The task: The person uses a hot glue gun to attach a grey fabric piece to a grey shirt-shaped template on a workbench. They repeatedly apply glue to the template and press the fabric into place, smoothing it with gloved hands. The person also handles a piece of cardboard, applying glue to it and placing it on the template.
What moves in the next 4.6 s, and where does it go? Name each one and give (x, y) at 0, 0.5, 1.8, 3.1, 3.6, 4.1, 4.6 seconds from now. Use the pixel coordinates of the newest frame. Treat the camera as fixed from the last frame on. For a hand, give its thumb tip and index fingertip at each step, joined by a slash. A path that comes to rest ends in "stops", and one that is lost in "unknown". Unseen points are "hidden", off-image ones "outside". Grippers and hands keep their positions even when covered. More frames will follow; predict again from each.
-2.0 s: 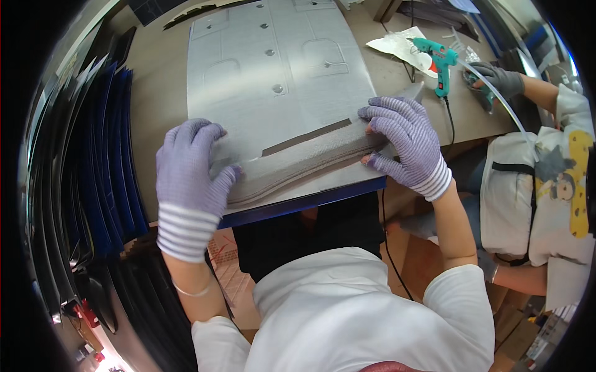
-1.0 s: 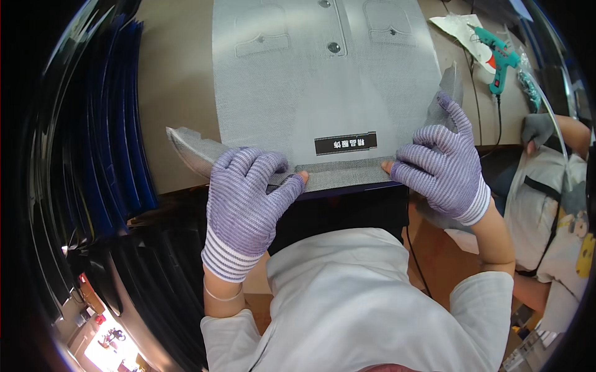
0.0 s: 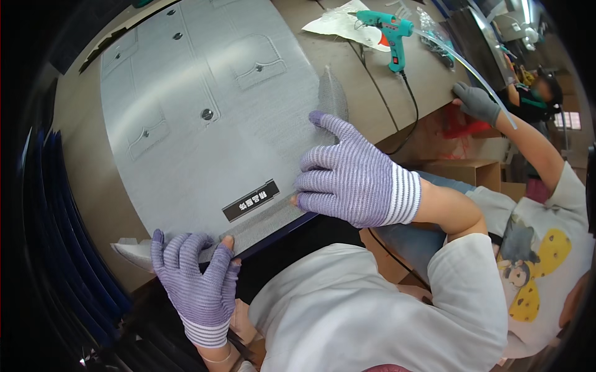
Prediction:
grey fabric collar strip: (263, 221) (267, 217) (265, 229) (336, 151) (322, 136) (243, 217) (266, 230)
left hand: (230, 257)/(226, 241) (238, 250)/(234, 234) (236, 255)/(230, 247) (233, 260)/(225, 246) (222, 262)/(212, 258) (220, 248)/(216, 243) (229, 260)/(224, 251)
right hand: (317, 203)/(306, 199) (326, 198)/(316, 189) (314, 213)/(300, 205) (261, 249)/(249, 244) (250, 260)/(250, 254) (285, 204)/(281, 203) (318, 212)/(310, 212)

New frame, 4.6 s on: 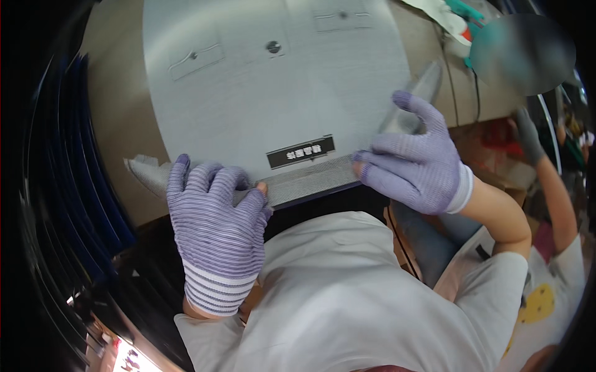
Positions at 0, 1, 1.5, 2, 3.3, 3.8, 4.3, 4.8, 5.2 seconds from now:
grey fabric collar strip: (309, 181) (302, 177) (307, 165) (263, 167) (297, 187) (270, 206) (265, 207) (268, 202) (274, 195)
teal hot glue gun: (469, 15) (469, 15) (469, 15) (469, 15) (509, 0) (303, 153) (317, 163) (317, 150) (315, 91)
left hand: (258, 205)/(257, 195) (218, 161)/(219, 139) (234, 109)/(218, 85) (224, 70)/(221, 72) (182, 168)/(142, 140) (187, 162)/(145, 140) (190, 162)/(147, 139) stops
right hand: (368, 176)/(362, 173) (375, 108)/(352, 85) (336, 91)/(327, 55) (243, 88)/(244, 70) (491, 9)/(488, 5) (299, 194)/(305, 139) (314, 195)/(314, 148) (311, 187)/(315, 135) (309, 122)/(323, 84)

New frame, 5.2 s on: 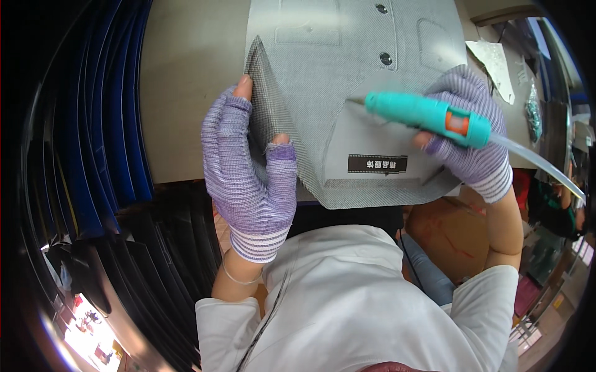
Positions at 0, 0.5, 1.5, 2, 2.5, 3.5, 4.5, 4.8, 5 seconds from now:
teal hot glue gun: (430, 117) (435, 118) (453, 100) (456, 100) (449, 102) (477, 82) (453, 78) (465, 86) (496, 88)
left hand: (279, 134)/(246, 83) (279, 136)/(244, 87) (281, 137)/(244, 87) (279, 135)/(244, 86) (274, 136)/(244, 84) (283, 141)/(250, 92) (287, 140)/(257, 93) (305, 133)/(295, 81) (316, 121)/(336, 78)
right hand: (406, 139)/(424, 112) (409, 137)/(429, 110) (421, 121)/(444, 104) (427, 116)/(451, 105) (418, 119)/(445, 103) (461, 94)/(473, 89) (416, 113)/(418, 71) (448, 112)/(466, 76) (478, 100)/(491, 87)

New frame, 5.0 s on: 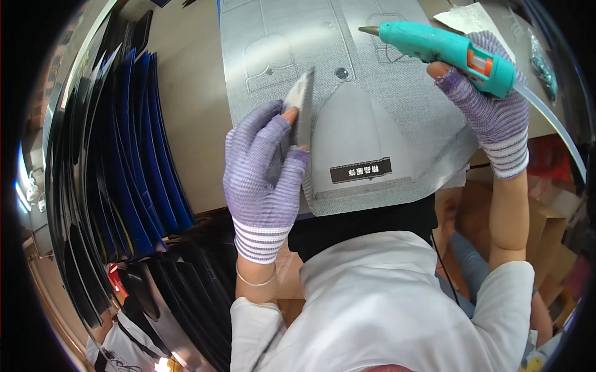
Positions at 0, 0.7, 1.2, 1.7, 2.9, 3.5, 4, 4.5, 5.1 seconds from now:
grey fabric collar strip: (363, 198) (366, 197) (366, 196) (352, 187) (358, 192) (397, 190) (360, 195) stops
teal hot glue gun: (449, 53) (452, 58) (460, 55) outside (412, 73) (431, 57) (410, 62) (421, 83) (446, 104)
left hand: (291, 148)/(290, 112) (314, 143)/(316, 113) (308, 142)/(316, 114) (304, 134)/(306, 114) (312, 138)/(310, 117) (354, 109)/(376, 51) (309, 136)/(305, 116) (309, 137)/(306, 121) (307, 134)/(303, 117)
right hand: (425, 77)/(443, 55) (427, 79)/(446, 67) (446, 71)/(447, 59) outside (403, 100)/(412, 70) (421, 87)/(422, 65) (396, 85)/(415, 63) (406, 104)/(427, 78) (433, 128)/(455, 100)

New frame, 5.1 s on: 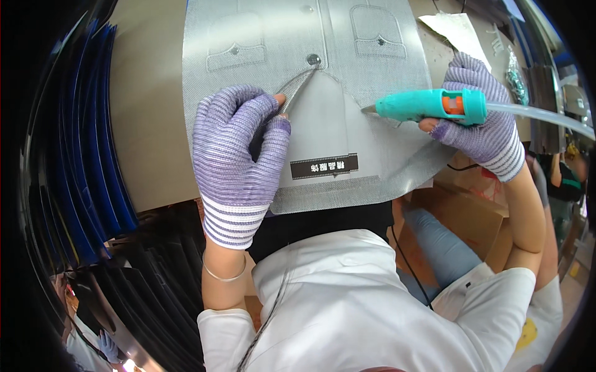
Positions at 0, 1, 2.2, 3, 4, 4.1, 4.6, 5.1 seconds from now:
grey fabric collar strip: (330, 196) (329, 196) (329, 196) (328, 192) (329, 199) (326, 196) (330, 191) (342, 189)
teal hot glue gun: (434, 106) (449, 137) (447, 125) (418, 83) (492, 63) stops
left hand: (277, 121)/(275, 100) (279, 117)/(278, 97) (281, 118)/(280, 98) (278, 119)/(275, 100) (275, 121)/(272, 100) (272, 120)/(268, 99) (236, 124)/(235, 101) (282, 116)/(281, 93)
right hand: (421, 129)/(448, 104) (442, 173)/(450, 121) (434, 151)/(453, 109) (402, 104)/(421, 77) (496, 112)/(506, 102) (460, 174)/(468, 143) (396, 144)/(394, 136) (392, 128)/(391, 83)

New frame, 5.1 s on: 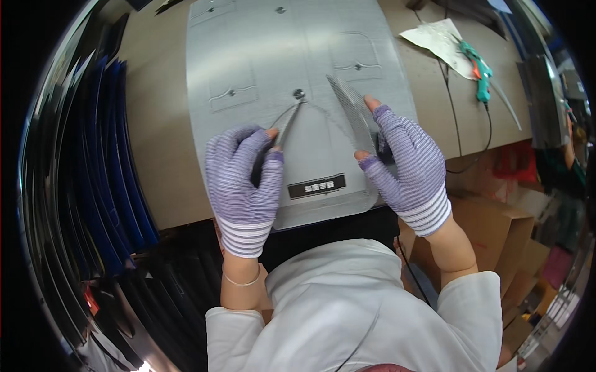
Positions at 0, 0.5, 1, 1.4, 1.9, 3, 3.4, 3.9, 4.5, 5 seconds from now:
teal hot glue gun: (478, 67) (478, 67) (478, 67) (478, 67) (478, 67) (467, 63) (499, 76) (482, 65) (488, 76) (500, 81)
left hand: (272, 153)/(269, 135) (273, 154)/(272, 131) (274, 152)/(272, 132) (274, 151)/(272, 129) (283, 157)/(284, 131) (232, 173)/(233, 152) (254, 172)/(253, 156) (310, 158)/(322, 127) (243, 159)/(248, 138) (239, 166)/(242, 148)
right hand: (368, 152)/(361, 113) (365, 149)/(348, 111) (348, 143)/(337, 118) (334, 126)/(326, 105) (329, 138)/(318, 116) (469, 74)/(475, 83) (493, 90)/(486, 79) (470, 65)/(474, 69) (478, 77)/(485, 88) (494, 83)/(491, 88)

